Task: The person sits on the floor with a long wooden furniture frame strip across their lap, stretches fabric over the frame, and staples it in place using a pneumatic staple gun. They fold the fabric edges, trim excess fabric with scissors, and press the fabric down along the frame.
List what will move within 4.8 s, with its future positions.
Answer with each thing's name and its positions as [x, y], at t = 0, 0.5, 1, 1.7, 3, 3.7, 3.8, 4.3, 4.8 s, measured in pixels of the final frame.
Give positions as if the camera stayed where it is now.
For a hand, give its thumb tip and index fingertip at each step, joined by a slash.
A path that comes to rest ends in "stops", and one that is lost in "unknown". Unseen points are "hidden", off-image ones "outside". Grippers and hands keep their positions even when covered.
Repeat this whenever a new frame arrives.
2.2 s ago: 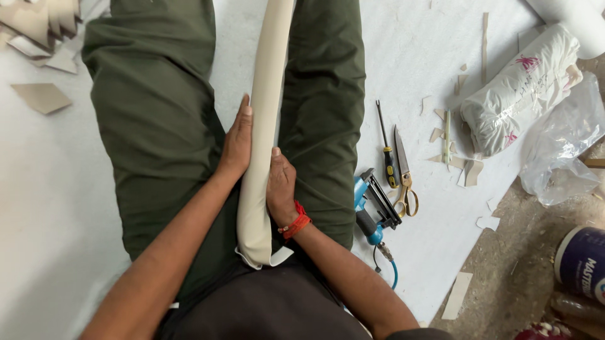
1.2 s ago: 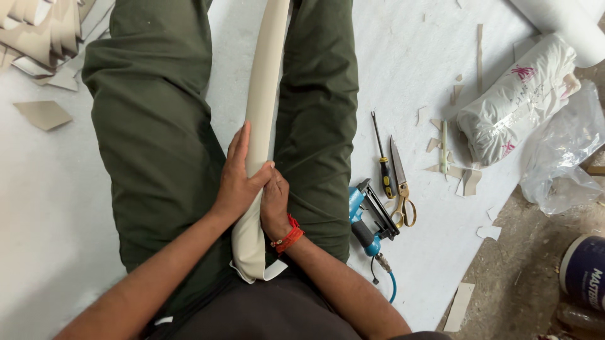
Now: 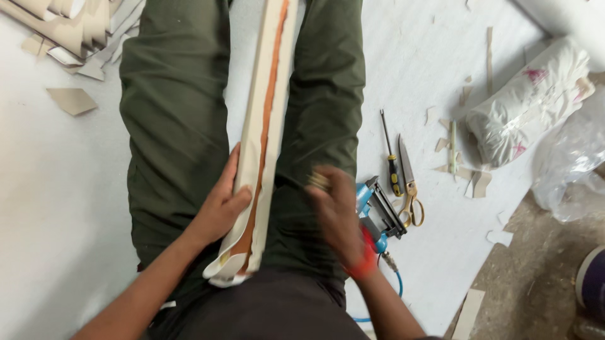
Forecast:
wooden frame strip wrapped in beige fabric: [263, 127] [340, 156] [338, 159] [342, 160] [341, 158] [345, 155] [347, 154] [342, 153] [339, 149]
blue pneumatic staple gun: [377, 213] [374, 210] [401, 211] [347, 249] [377, 212] stops
left hand: [249, 191]/[241, 143] [294, 210]/[306, 163] [299, 211]/[313, 161] [301, 217]/[313, 163] [297, 216]/[309, 163] [311, 197]/[316, 164] [315, 192]/[326, 159] [317, 164]/[331, 142] [354, 121]/[362, 93]
right hand: [318, 194]/[324, 182] [363, 241]/[387, 219] [395, 243]/[413, 207] [348, 288]/[354, 256] [327, 190]/[324, 187] [320, 180]/[329, 190] [321, 182]/[326, 191] [318, 185]/[325, 195] [314, 188]/[326, 197]

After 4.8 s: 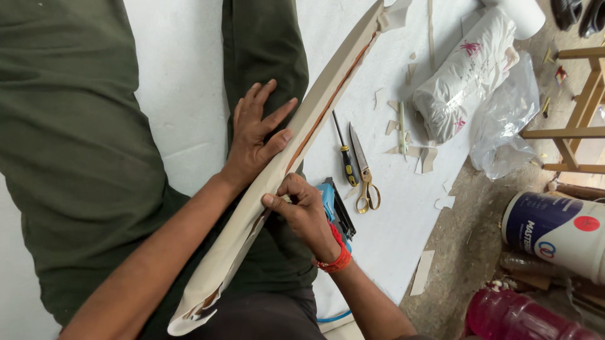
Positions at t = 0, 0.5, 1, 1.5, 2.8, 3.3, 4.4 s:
wooden frame strip wrapped in beige fabric: [289, 156] [284, 164] [289, 172] [289, 174] [295, 170] stops
blue pneumatic staple gun: [336, 211] [336, 211] [327, 208] [362, 204] [323, 224] [344, 232] [316, 240]
left hand: [302, 127]/[306, 92] [262, 194]/[271, 153] [274, 188]/[279, 149] [281, 191]/[285, 149] [279, 203]/[274, 148] [288, 198]/[281, 147] [278, 182]/[288, 155]
right hand: [268, 198]/[281, 205] [268, 199]/[274, 206] [328, 220]/[343, 206] [347, 223]/[354, 222] [317, 248]/[319, 237] [335, 255]/[337, 245] [321, 261]/[335, 233]

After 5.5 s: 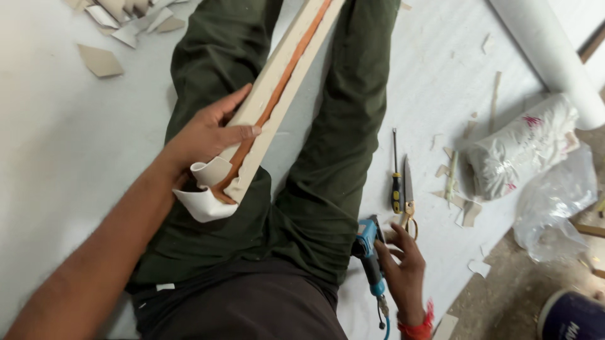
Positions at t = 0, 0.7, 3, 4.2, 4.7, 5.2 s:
wooden frame strip wrapped in beige fabric: [282, 85] [273, 125] [266, 133] stops
left hand: [258, 132]/[250, 89] [173, 135]/[230, 131] unknown
right hand: [379, 244]/[394, 224] [266, 166]/[249, 177] [394, 233]/[400, 226] [373, 151]/[377, 145] [424, 118]/[427, 114] [405, 212]/[414, 202]

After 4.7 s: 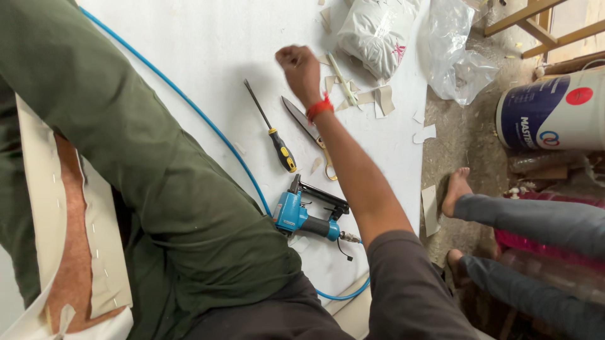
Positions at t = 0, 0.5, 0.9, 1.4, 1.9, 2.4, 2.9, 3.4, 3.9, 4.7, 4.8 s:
wooden frame strip wrapped in beige fabric: [71, 231] [71, 231] [71, 231] [89, 222] [96, 213] [98, 213] [94, 212] [94, 212] [83, 225] [104, 206] [102, 205]
large scissors with brass handles: [317, 139] [319, 139] [330, 133] [291, 221] [228, 266] [215, 265] [206, 262] [201, 265] [276, 136] [298, 122] [298, 122]
right hand: [272, 48]/[272, 42] [328, 143]/[330, 128] [346, 155]/[344, 145] [314, 238]/[319, 233] [272, 270]/[293, 253] [259, 269]/[277, 253] [246, 276]/[262, 248] [239, 280]/[256, 251] [283, 168]/[288, 171] [279, 146]/[272, 145] [227, 181]/[219, 187]

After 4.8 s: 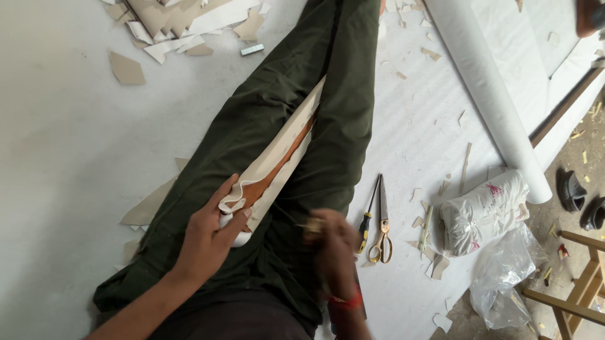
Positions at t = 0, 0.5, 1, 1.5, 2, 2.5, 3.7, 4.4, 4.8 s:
wooden frame strip wrapped in beige fabric: [277, 161] [273, 174] [289, 168] [318, 181] [325, 186] [323, 190] [298, 206] [301, 204] [299, 215]
left hand: [249, 212]/[235, 176] [230, 255]/[214, 209] [236, 277]/[241, 218] [274, 316]/[276, 223] [309, 285]/[290, 213] [301, 198]/[299, 183] [294, 244]/[295, 211] [292, 239]/[289, 206] [295, 267]/[281, 214]
right hand: [333, 216]/[319, 214] [282, 202]/[257, 210] [285, 218]/[260, 223] [306, 247]/[288, 241] [334, 235]/[306, 237] [338, 235]/[302, 240] [309, 241]/[288, 247] [315, 249]/[293, 251] [314, 252]/[295, 263]

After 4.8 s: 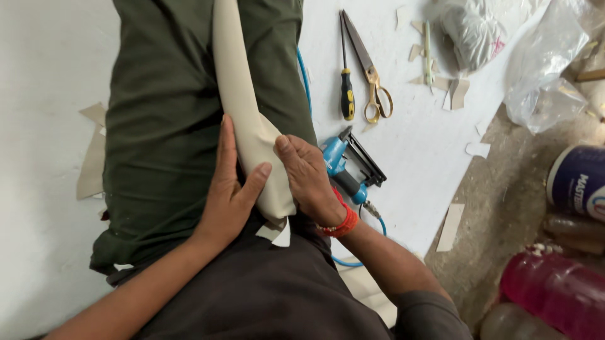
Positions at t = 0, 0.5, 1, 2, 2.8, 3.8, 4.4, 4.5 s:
wooden frame strip wrapped in beige fabric: [242, 106] [236, 82] [243, 98] [239, 104] [235, 109] [178, 51] [128, 37] [136, 28]
left hand: [262, 162]/[224, 115] [265, 166]/[270, 101] [221, 126]/[229, 111] [275, 179]/[232, 121] [246, 158]/[224, 120] [151, 90]/[184, 96] [88, 67]/[138, 67] [96, 53]/[140, 48]
right hand: [282, 139]/[271, 159] [276, 143]/[263, 154] [282, 143]/[267, 158] [281, 145]/[264, 156] [272, 184]/[288, 202] [183, 136]/[182, 152] [125, 84]/[134, 113] [130, 86]/[133, 112]

